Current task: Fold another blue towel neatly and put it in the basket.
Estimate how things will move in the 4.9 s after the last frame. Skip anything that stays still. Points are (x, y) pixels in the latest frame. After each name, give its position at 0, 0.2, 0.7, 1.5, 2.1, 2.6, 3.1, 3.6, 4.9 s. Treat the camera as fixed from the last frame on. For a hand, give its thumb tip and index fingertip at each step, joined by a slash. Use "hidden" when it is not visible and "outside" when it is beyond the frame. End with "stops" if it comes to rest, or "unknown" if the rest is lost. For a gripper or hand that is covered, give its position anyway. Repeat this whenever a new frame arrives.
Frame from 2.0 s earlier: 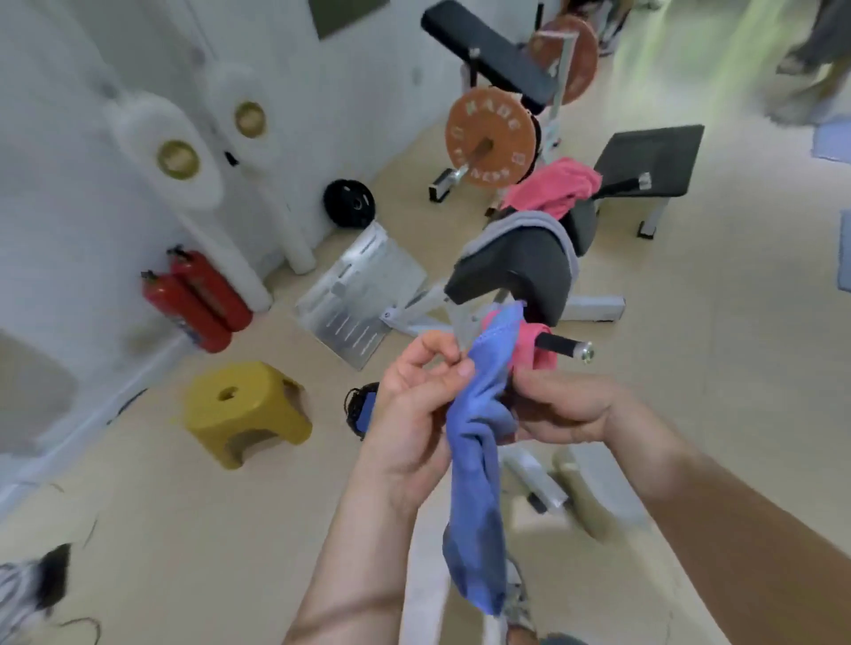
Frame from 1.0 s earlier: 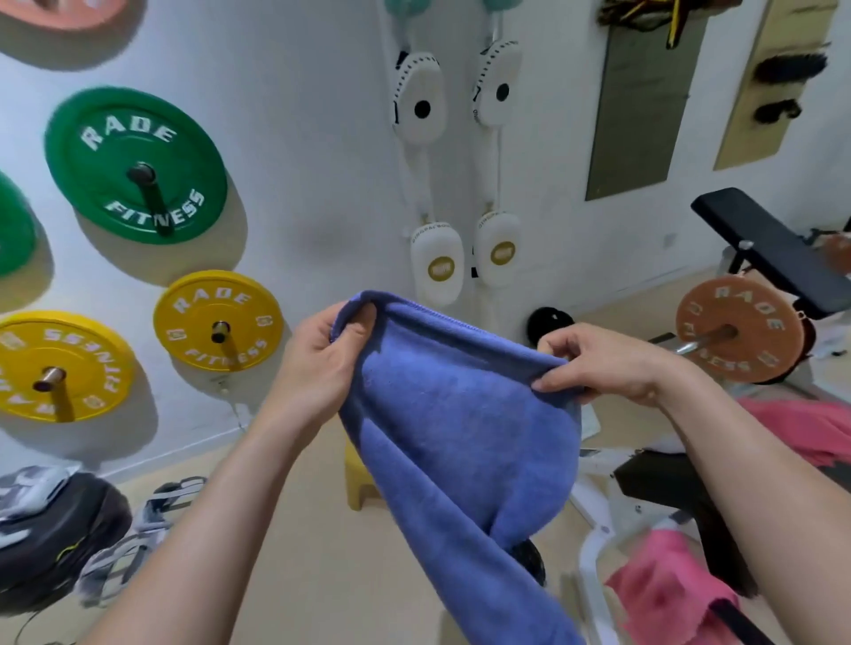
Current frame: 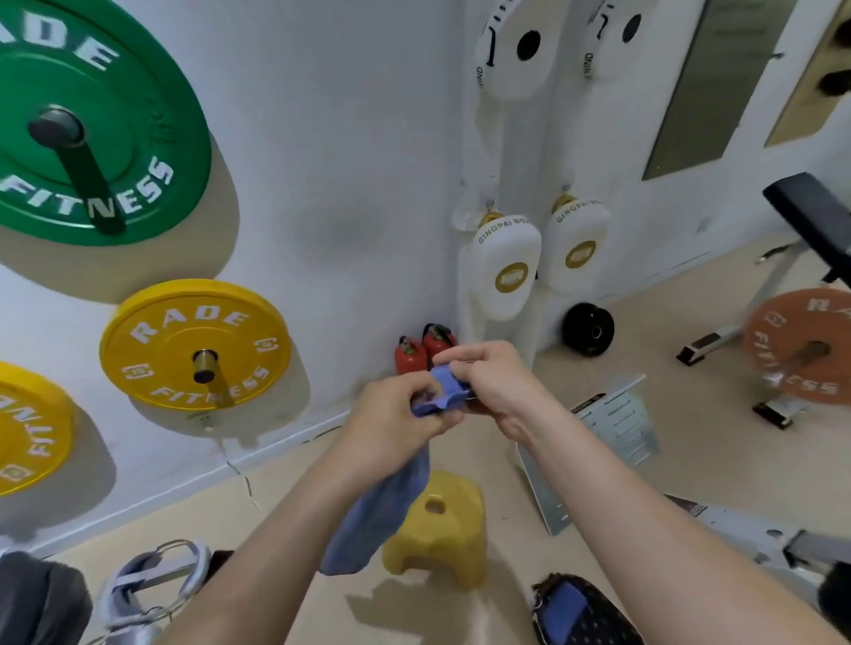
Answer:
blue towel: (392, 485) (426, 403) (375, 329) (429, 398) (439, 509) (436, 509) (437, 511) (433, 515) (427, 519)
left hand: (459, 413)/(444, 411) (407, 381)/(415, 375) (381, 339)/(377, 337) (333, 407)/(346, 400) (381, 522)/(390, 525) (378, 516)/(380, 520) (376, 541)/(377, 544) (378, 497)/(381, 483) (438, 485)/(439, 482)
right hand: (456, 374)/(432, 368) (464, 310)/(446, 299) (395, 265)/(396, 261) (521, 375)/(516, 371) (510, 529)/(504, 530) (488, 540)/(486, 552) (489, 547)/(487, 549) (487, 509)/(493, 505) (440, 481)/(437, 481)

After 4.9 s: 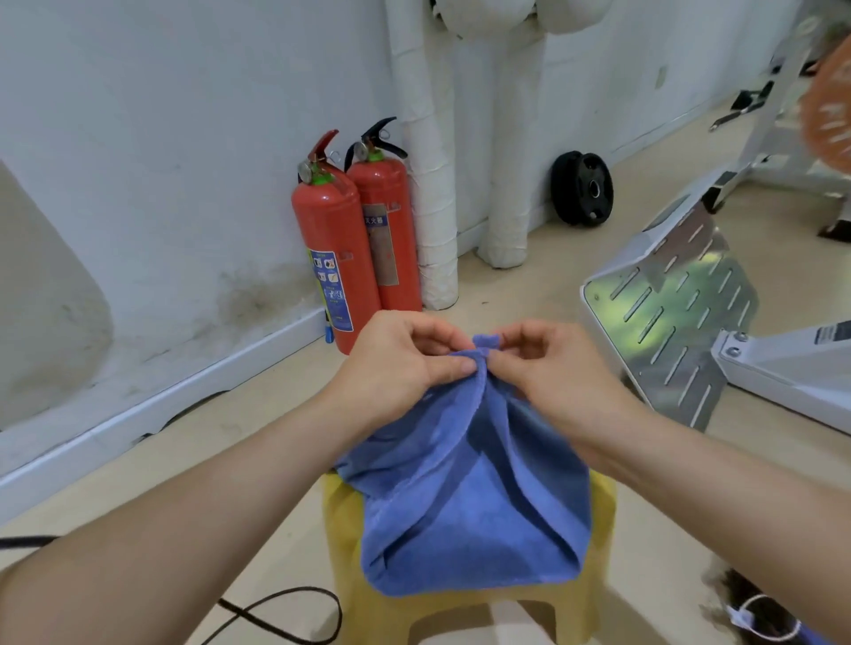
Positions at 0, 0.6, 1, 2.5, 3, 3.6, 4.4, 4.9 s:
blue towel: (472, 485) (459, 492) (460, 495) (365, 327) (420, 170) (486, 485) (476, 490) (470, 482)
left hand: (477, 364)/(479, 351) (452, 361)/(457, 356) (450, 348)/(455, 347) (179, 206)/(198, 177) (224, 214)/(246, 214) (344, 585)/(361, 609) (337, 403)/(349, 427) (337, 360)/(340, 376)
right hand: (478, 352)/(470, 350) (451, 363)/(435, 353) (453, 360)/(434, 350) (539, 222)/(499, 240) (614, 158)/(564, 131) (684, 531)/(675, 527) (518, 370)/(517, 375) (533, 359)/(520, 341)

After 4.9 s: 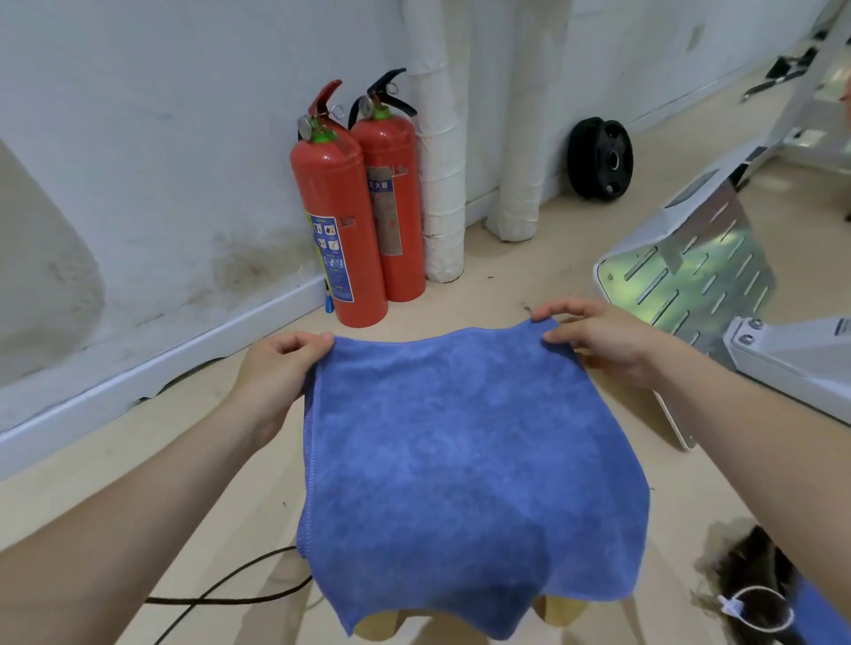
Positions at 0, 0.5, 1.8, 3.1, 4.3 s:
left hand: (334, 334)/(337, 351) (316, 330)/(319, 342) (335, 347)/(332, 330) (364, 503)/(334, 491) (420, 433)/(427, 426)
right hand: (542, 342)/(529, 322) (529, 329)/(552, 327) (531, 322)/(537, 316) (603, 516)/(598, 510) (452, 453)/(437, 433)

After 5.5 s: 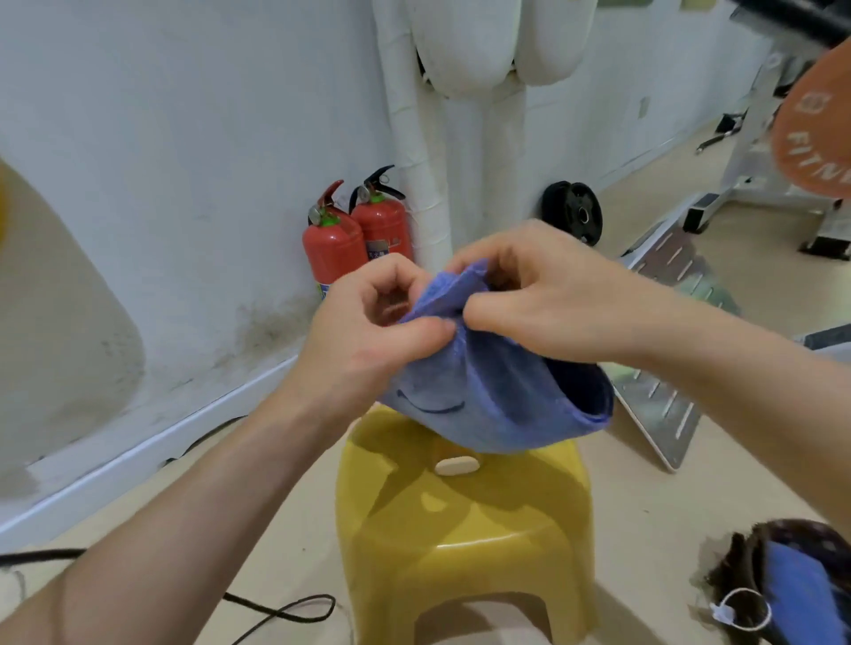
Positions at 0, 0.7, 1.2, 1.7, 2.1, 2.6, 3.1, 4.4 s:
blue towel: (492, 379) (463, 363) (460, 439) (468, 453) (462, 462) (462, 459) (461, 458) (493, 447)
left hand: (455, 332)/(428, 315) (425, 456)/(448, 388) (342, 407)/(333, 404) (336, 439)/(361, 421) (347, 421)/(349, 423) (332, 408)/(341, 413) (344, 405)/(336, 417) (467, 526)/(470, 539)
right hand: (467, 307)/(448, 323) (480, 190)/(466, 196) (547, 376)/(546, 393) (552, 387)/(567, 409) (542, 380)/(536, 375) (546, 378)/(544, 383) (532, 376)/(546, 389) (554, 486)/(584, 494)

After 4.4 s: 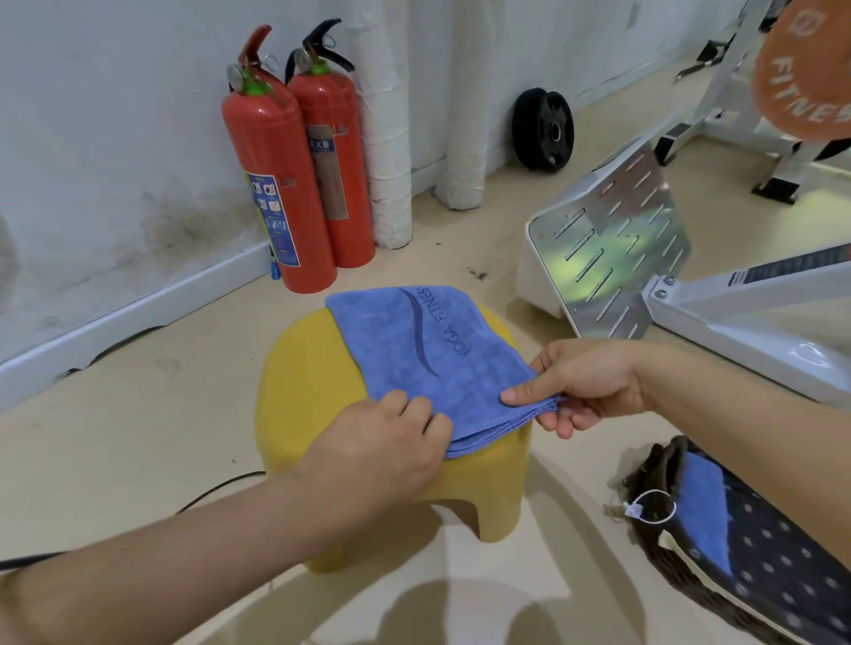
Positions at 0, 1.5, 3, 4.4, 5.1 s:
blue towel: (436, 362) (399, 410) (353, 368) (338, 331) (346, 355)
left hand: (400, 443)/(405, 456) (339, 349)/(342, 349) (288, 333)/(305, 327) (277, 404)/(309, 381) (332, 419)/(324, 390)
right hand: (498, 403)/(528, 411) (409, 333)/(401, 332) (390, 360)/(426, 373) (313, 394)/(347, 369) (394, 394)/(377, 387)

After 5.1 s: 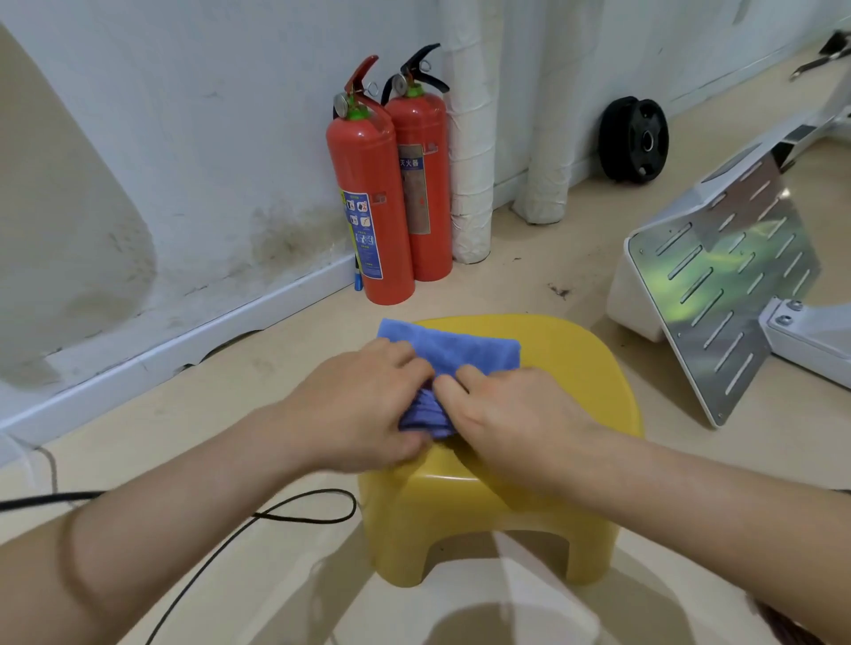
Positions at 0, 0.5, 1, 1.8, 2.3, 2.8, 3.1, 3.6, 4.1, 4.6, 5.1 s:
blue towel: (445, 370) (452, 407) (454, 394) (453, 334) (684, 384) outside outside outside outside outside outside
left hand: (432, 434)/(423, 403) (402, 418)/(394, 420) (413, 361)/(400, 370) (420, 280)/(414, 255) (707, 339)/(650, 326) outside outside outside outside (844, 631)/outside outside
right hand: (491, 413)/(476, 405) (493, 397)/(475, 400) (480, 378)/(479, 362) (422, 325)/(426, 332) (684, 433)/(652, 371) outside outside outside outside outside outside

